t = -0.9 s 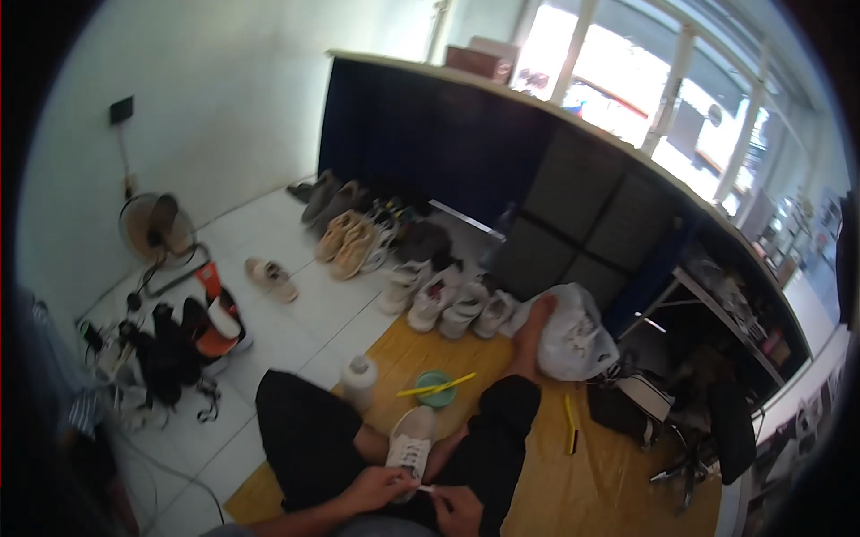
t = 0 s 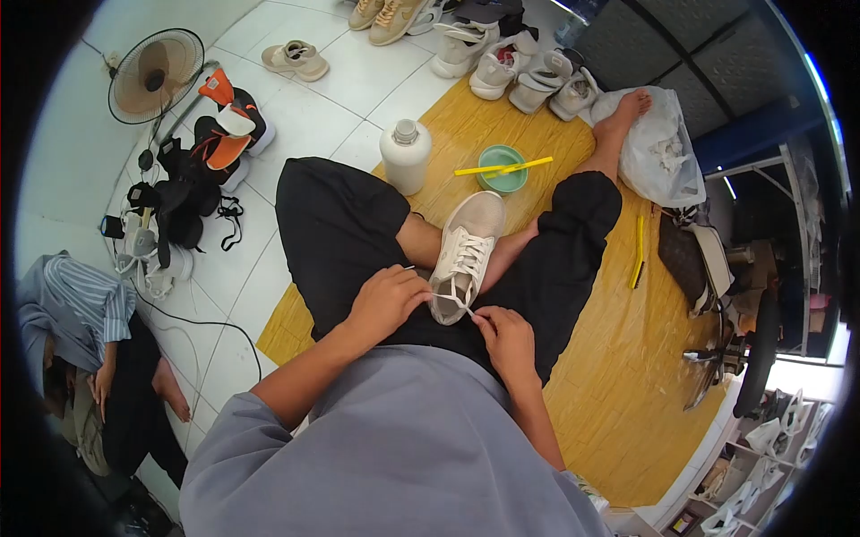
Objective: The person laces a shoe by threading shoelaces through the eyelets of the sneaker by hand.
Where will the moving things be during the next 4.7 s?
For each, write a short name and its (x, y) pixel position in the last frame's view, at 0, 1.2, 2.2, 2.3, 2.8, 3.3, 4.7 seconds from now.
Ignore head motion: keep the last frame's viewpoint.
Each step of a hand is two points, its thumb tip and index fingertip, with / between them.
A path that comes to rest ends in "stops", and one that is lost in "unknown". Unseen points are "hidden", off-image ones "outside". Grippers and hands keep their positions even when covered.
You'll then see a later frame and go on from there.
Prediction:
white shoelace: (461, 275) (467, 277) (474, 273) (476, 273) (484, 274) (481, 275) (467, 284)
left hand: (429, 297)/(425, 292) (435, 302)/(442, 284) (450, 299)/(447, 291) (449, 297)/(449, 289) (454, 295)/(454, 288) (458, 291)/(455, 288) (442, 289)/(436, 279)
right hand: (474, 318)/(480, 314) (463, 304)/(463, 298) (453, 306)/(456, 297) (458, 303)/(461, 295) (467, 303)/(473, 294) (466, 301)/(470, 295) (480, 326)/(493, 311)

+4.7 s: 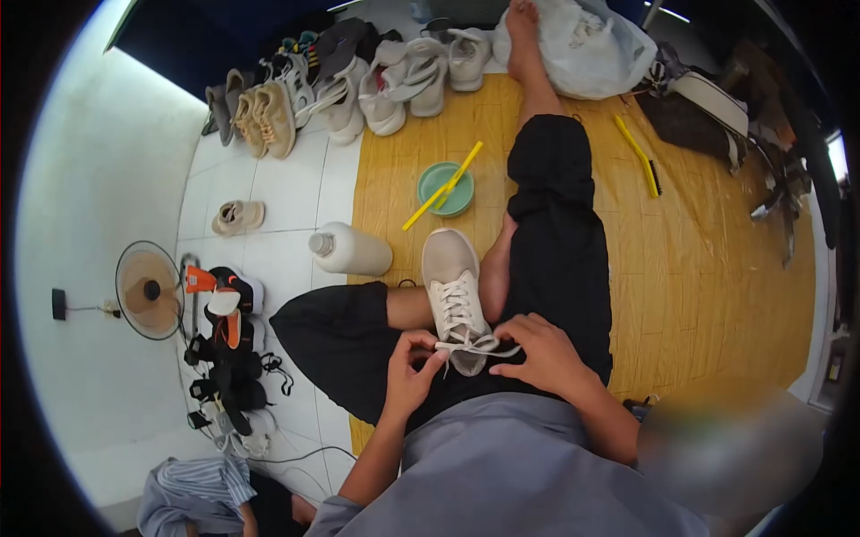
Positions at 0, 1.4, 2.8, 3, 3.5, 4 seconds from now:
beige mesh sneaker: (456, 298) (466, 290) (470, 311) (458, 348) (424, 364) (442, 356)
white shoelace: (462, 333) (456, 309) (502, 323) (492, 352) (457, 388) (469, 367)
left hand: (443, 350)/(435, 343) (447, 326)/(446, 319) (438, 352)/(401, 289) (405, 356)/(450, 313) (366, 385)/(409, 306) (383, 362)/(430, 317)
right hand: (495, 365)/(501, 343) (462, 328)/(460, 316) (525, 346)/(533, 333) (521, 369)/(525, 355) (474, 412)/(485, 405) (492, 388)/(498, 392)

